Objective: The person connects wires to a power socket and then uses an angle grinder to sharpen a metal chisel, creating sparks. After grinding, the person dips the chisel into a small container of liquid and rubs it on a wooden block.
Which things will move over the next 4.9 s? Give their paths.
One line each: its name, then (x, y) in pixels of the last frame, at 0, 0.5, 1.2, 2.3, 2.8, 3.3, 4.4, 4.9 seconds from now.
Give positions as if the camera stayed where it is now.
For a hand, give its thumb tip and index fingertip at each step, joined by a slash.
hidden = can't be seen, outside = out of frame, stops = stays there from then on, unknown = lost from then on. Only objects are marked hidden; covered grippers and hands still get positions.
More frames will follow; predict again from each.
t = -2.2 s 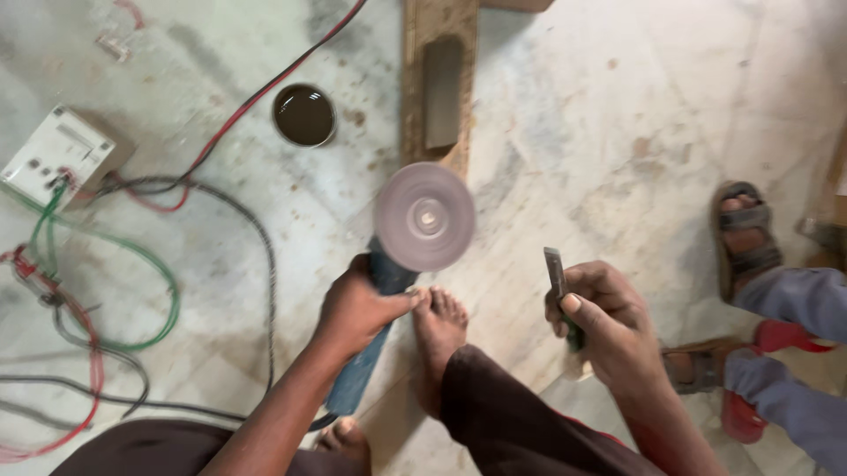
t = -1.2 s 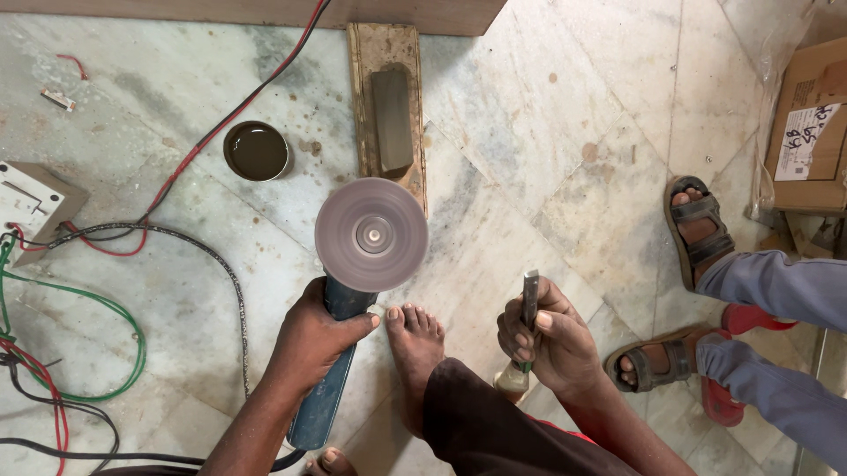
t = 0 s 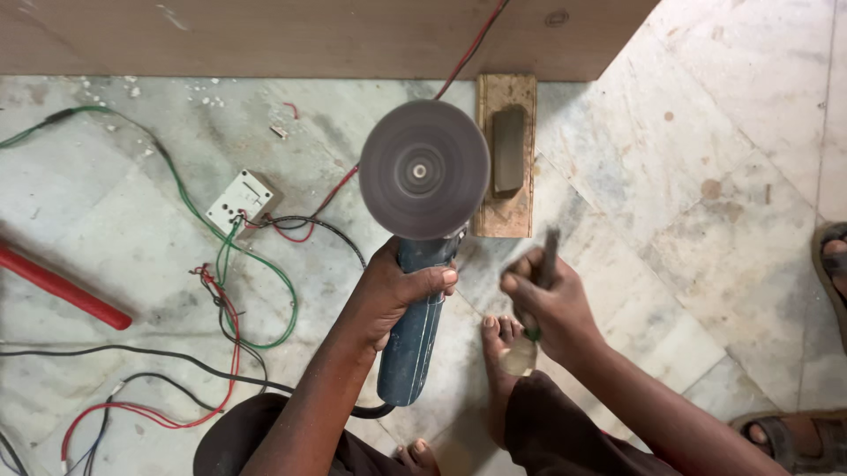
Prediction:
blue angle grinder: (422, 247) (397, 265) (143, 298) (200, 432) (227, 465) outside outside (208, 472)
metal chisel with green and wooden handle: (535, 304) (457, 295) (497, 274) hidden (481, 175) (444, 224) (449, 254) (485, 222)
left hand: (450, 277)/(444, 250) (429, 288)/(425, 251) (182, 306)/(158, 290) (203, 413)/(208, 421) (222, 432)/(227, 442) outside (229, 434)/(224, 451) (209, 443)/outside
right hand: (508, 281)/(524, 281) (441, 256)/(438, 253) (486, 250)/(479, 242) unknown

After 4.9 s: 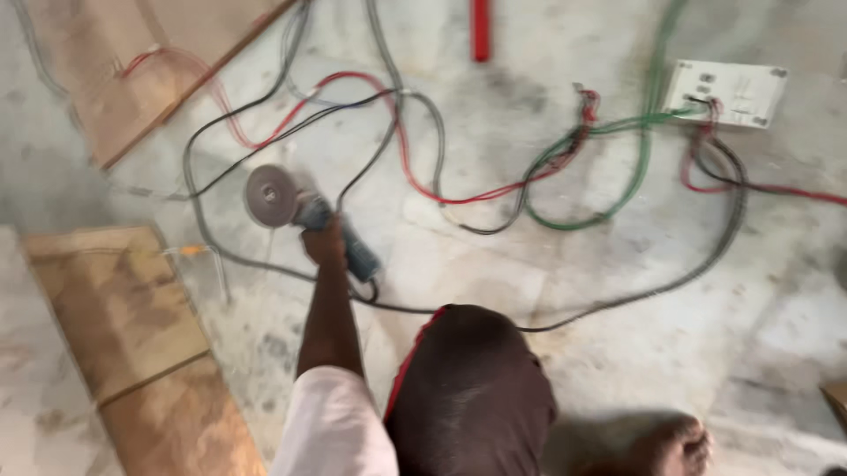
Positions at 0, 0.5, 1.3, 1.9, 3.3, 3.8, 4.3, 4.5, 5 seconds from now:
blue angle grinder: (318, 223) (311, 236) hidden hidden hidden hidden hidden hidden (323, 195)
left hand: (340, 208)/(314, 228) (337, 224)/(312, 242) (772, 403)/(789, 376) outside outside outside outside outside (835, 323)/(828, 316)

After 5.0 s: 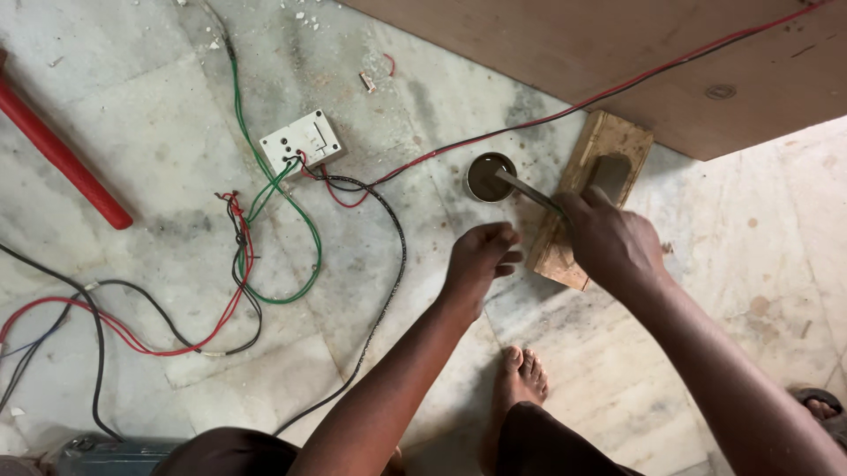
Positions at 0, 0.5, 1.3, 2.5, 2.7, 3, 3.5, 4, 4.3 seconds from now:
metal chisel with green and wooden handle: (572, 212) (558, 205) (560, 208) (644, 259) (647, 263) (650, 262) (652, 256) (654, 251) (588, 204)
left hand: (506, 234)/(510, 229) (463, 236)/(462, 231) (467, 234)/(467, 227) (577, 288)/(588, 232) (587, 281)/(595, 229) (585, 275)/(599, 225) (622, 276)/(614, 233) (610, 277)/(603, 235) (548, 248)/(542, 247)
right hand: (571, 223)/(560, 204) (557, 210)/(542, 202) (558, 215)/(548, 199) (645, 266)/(617, 235) (635, 261)/(609, 232) (638, 257)/(611, 224) (638, 261)/(618, 221) (632, 244)/(621, 226) (572, 208)/(563, 197)

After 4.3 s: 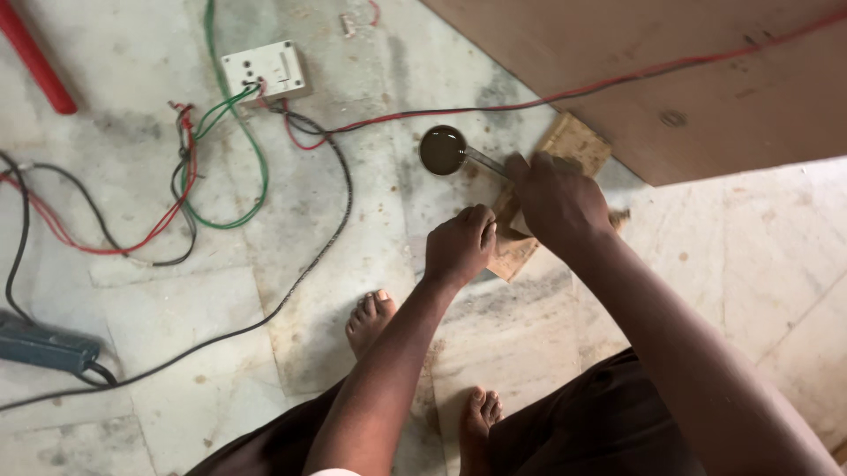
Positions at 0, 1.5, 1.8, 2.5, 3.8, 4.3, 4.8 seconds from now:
metal chisel with green and wooden handle: (540, 186) (589, 249) (590, 261) (584, 268) (591, 250) (575, 283) (586, 260)
left hand: (494, 224)/(489, 221) (530, 279)/(547, 222) (534, 280)/(545, 217) (526, 278)/(552, 219) (511, 261)/(539, 219) (516, 279)/(546, 228) (509, 267)/(531, 227)
right hand: (523, 187)/(518, 175) (595, 260)/(561, 226) (591, 260)/(557, 227) (585, 264)/(558, 224) (578, 258)/(561, 217) (564, 267)/(551, 228) (566, 268)/(556, 232)

